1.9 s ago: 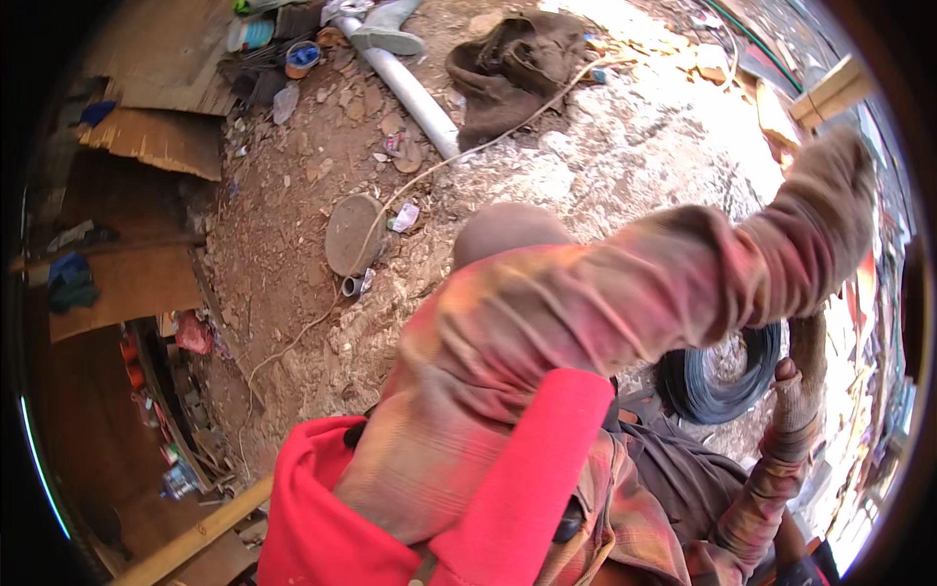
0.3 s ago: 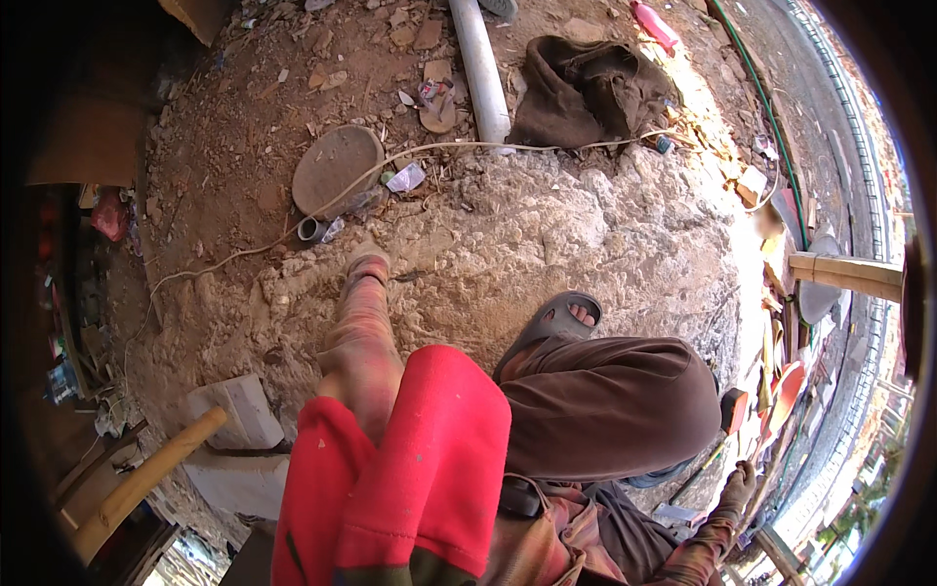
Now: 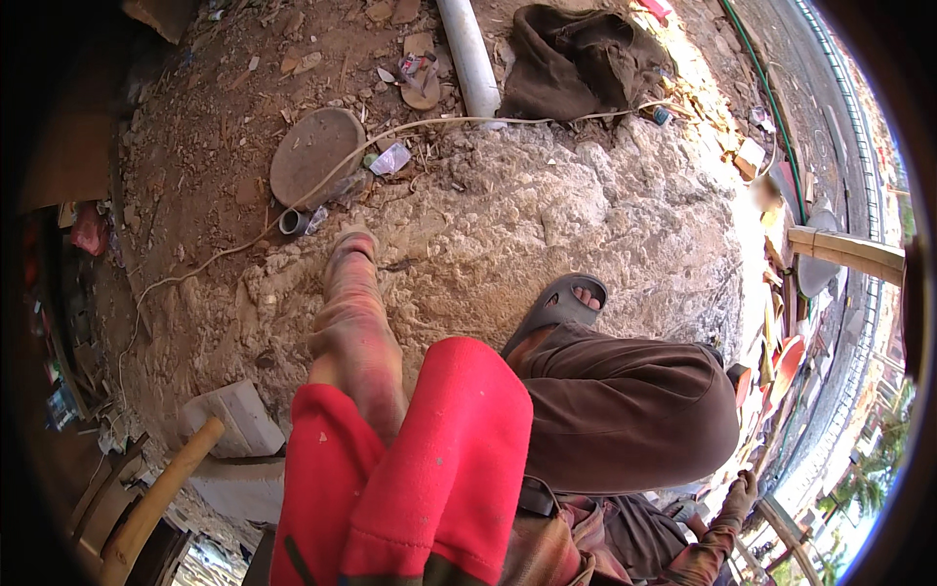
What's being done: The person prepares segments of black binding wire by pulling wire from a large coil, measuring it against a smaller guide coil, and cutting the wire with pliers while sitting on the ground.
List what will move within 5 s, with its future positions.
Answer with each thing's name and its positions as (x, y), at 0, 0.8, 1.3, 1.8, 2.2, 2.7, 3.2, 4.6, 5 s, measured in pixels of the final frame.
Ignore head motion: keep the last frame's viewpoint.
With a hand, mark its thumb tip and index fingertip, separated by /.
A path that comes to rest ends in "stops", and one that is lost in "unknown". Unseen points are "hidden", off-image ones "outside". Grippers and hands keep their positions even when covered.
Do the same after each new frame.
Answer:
long metal cutting pliers: (760, 451) (806, 439) hidden (854, 510) (805, 483) (799, 481) (806, 498) stops
thin strand of black binding wire: hidden (407, 197) (862, 302) (835, 390) (785, 298) (818, 334) (889, 392) (828, 379) (813, 377)
left hand: (371, 239)/(355, 210) (414, 197)/(410, 193) (852, 298)/(857, 288) (799, 350)/(799, 337) (778, 307)/(771, 301) (811, 331)/(808, 334) unknown
right hand: (741, 477)/(740, 470) (773, 484)/(778, 476) (861, 366)/(866, 352) (852, 450)/(856, 448) (803, 450)/(803, 453) (790, 439)/(793, 441) (792, 407)/(797, 405) (781, 409)/(790, 398) (766, 401)/(773, 386)

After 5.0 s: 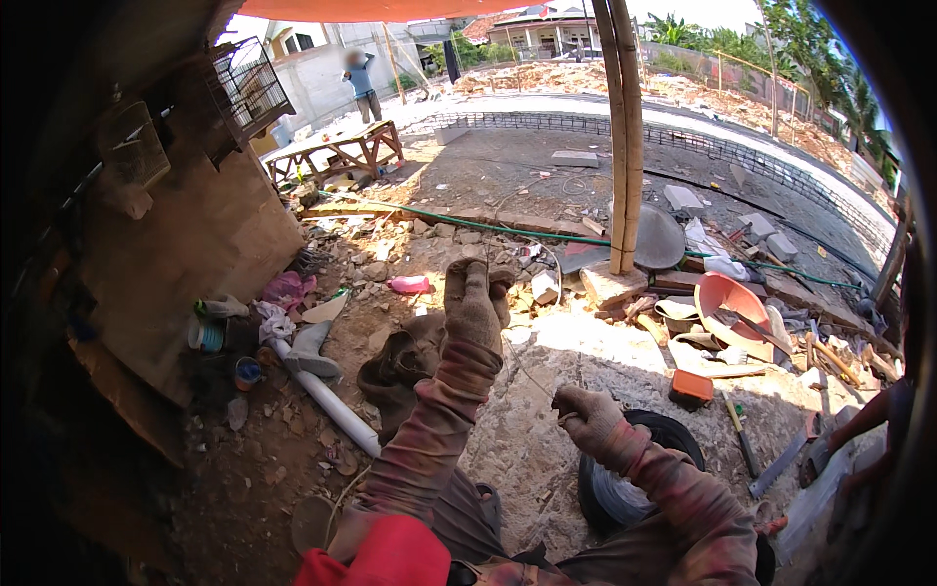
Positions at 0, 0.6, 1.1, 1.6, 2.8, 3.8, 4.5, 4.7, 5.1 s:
thin strand of black binding wire: (530, 375) (576, 297) (580, 298) (586, 293) (585, 315) (478, 321) (567, 335) (561, 342) (543, 293)
left hand: (476, 263)/(482, 266) (563, 305)/(560, 302) (568, 311)/(565, 302) (567, 312)/(567, 308) (579, 323)/(587, 332) (378, 257)/(387, 264) (438, 274)/(440, 264) (450, 273)/(453, 261) (414, 254)/(427, 255)
right hand: (568, 416)/(559, 405) (611, 300)/(598, 282) (607, 291)/(601, 279) (616, 281)/(607, 263) (596, 328)/(583, 310) (549, 378)/(541, 365) (627, 362)/(617, 350) (619, 378)/(607, 366) (646, 350)/(637, 341)

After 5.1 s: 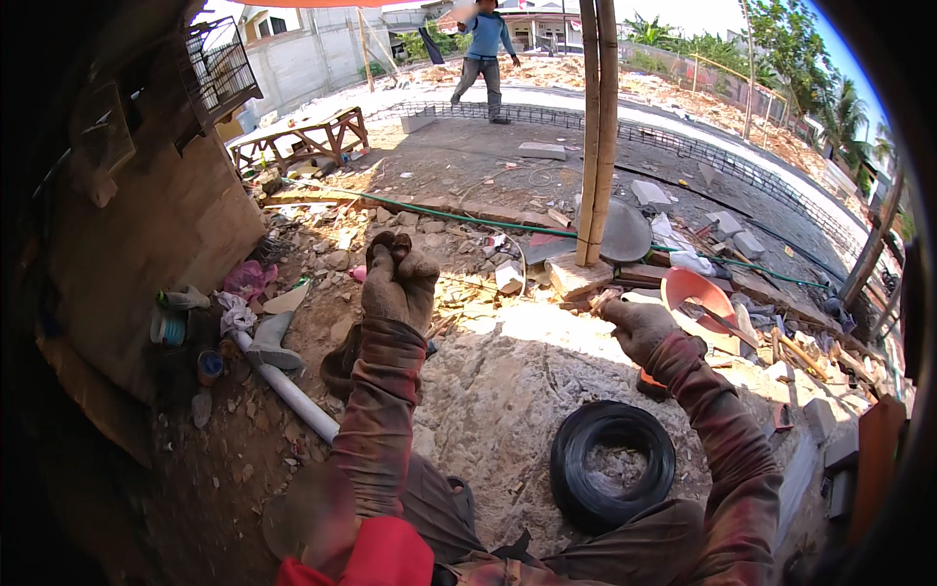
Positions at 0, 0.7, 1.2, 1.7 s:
thin strand of black binding wire: (505, 286) (554, 294) (558, 329) (549, 337)
left hand: (370, 244)/(384, 245) (409, 257)/(419, 257) (392, 261)/(402, 266) (394, 255)/(408, 260)
right hand: (610, 344)/(601, 335) (687, 366)/(680, 356) (693, 392)/(686, 380) (686, 416)/(680, 411)

